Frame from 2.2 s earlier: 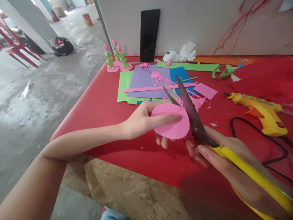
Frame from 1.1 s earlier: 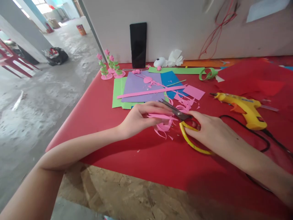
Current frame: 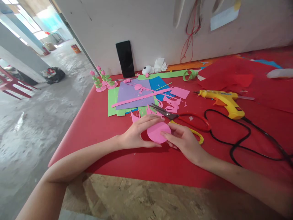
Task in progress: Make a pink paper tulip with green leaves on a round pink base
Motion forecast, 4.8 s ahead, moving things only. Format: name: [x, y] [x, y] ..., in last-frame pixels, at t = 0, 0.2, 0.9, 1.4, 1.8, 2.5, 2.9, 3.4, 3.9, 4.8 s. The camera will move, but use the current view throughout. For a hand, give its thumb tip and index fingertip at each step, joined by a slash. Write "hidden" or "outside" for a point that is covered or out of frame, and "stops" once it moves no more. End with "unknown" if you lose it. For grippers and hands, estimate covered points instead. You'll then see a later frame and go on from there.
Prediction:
round pink paper base: [159, 133] [160, 135] [160, 140] [162, 132] [159, 128] [149, 121] [96, 110] [109, 124] stops
left hand: [159, 150]/[167, 121] [161, 153]/[169, 121] [160, 131]/[160, 127] [159, 129]/[154, 128] [159, 132]/[153, 132] [146, 118]/[143, 121] [96, 108]/[96, 110] [108, 123]/[107, 114] [115, 121]/[104, 128] [126, 144]/[124, 152]
right hand: [158, 132]/[161, 134] [157, 134]/[159, 134] [156, 135]/[154, 135] [159, 131]/[163, 139] [159, 132]/[167, 142] [165, 129]/[163, 139] [163, 130]/[159, 137] [163, 130]/[160, 137] [162, 131]/[160, 139] [175, 85]/[176, 91]

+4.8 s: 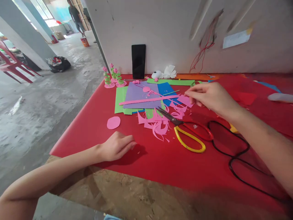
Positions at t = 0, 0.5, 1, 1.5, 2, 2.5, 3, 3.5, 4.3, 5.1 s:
thin green paper stem: [171, 93] [172, 89] [172, 85] [184, 112] [195, 113] [194, 114] [195, 116] [190, 117] [200, 104] [208, 102]
left hand: [133, 142]/[128, 149] [128, 146]/[124, 156] [127, 149]/[125, 155] [143, 131]/[140, 138] [203, 129]/[189, 130] [196, 120]/[200, 132] [205, 124]/[199, 133] [187, 105]/[196, 125] [187, 104]/[189, 116] [188, 116]/[195, 112]
right hand: [185, 93]/[185, 99] [163, 91]/[166, 88] [162, 84]/[164, 84] [182, 108]/[192, 115] [189, 112]/[193, 110] [195, 108]/[195, 90] [198, 109]/[198, 110] [201, 107]/[203, 106] [211, 96]/[217, 98] [226, 99]/[232, 95]

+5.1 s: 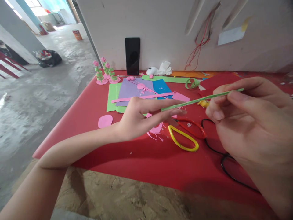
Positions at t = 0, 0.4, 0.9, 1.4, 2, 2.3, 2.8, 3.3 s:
thin green paper stem: [202, 99] [203, 99] [207, 105] [213, 111] [214, 114] [202, 105] [174, 113] [169, 119]
left hand: [180, 114]/[188, 110] [182, 110]/[188, 112] [178, 118]/[190, 114] [186, 129]/[191, 123] [180, 120]/[190, 126] [186, 116]/[184, 120] [180, 117]/[185, 119] [184, 115]/[182, 123]
right hand: [221, 95]/[229, 91] [223, 92]/[236, 88] [186, 113]/[191, 103] [189, 118]/[195, 111] [186, 116]/[188, 113] [190, 104]/[186, 109] [188, 98]/[185, 100] [179, 107]/[181, 112]

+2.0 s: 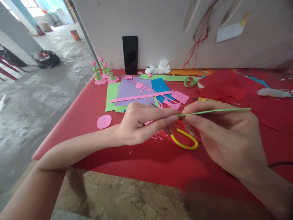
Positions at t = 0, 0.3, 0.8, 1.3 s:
thin green paper stem: [212, 111] [199, 103] [172, 111] [167, 117]
left hand: [178, 119]/[188, 124] [184, 114]/[183, 118] [179, 115]/[184, 117] [182, 114]/[181, 121]
right hand: [184, 115]/[186, 111] [188, 102]/[184, 107] [186, 96]/[183, 98] [176, 106]/[179, 111]

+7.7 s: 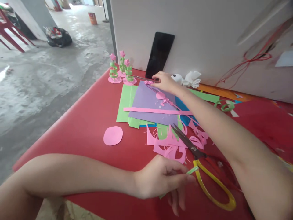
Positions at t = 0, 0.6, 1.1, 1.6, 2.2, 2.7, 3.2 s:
folded pink paper tulip bud: [149, 82] [213, 110] [268, 186] [276, 188] [282, 196] [271, 194] [254, 182]
left hand: [198, 176]/[186, 186] [205, 183]/[190, 190] [207, 188]/[191, 191] [208, 190]/[190, 190] [207, 189]/[192, 193] stops
right hand: [150, 85]/[150, 81] [207, 115]/[213, 106] [239, 181]/[251, 169] [235, 174]/[275, 191] [240, 180]/[267, 187] [234, 180]/[253, 177] [220, 175]/[243, 166]

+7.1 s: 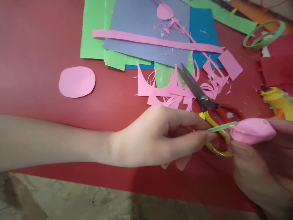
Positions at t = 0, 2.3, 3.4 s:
thin green paper stem: [214, 130] [202, 126] hidden
left hand: [212, 136]/[215, 155] [218, 138]/[202, 147] unknown

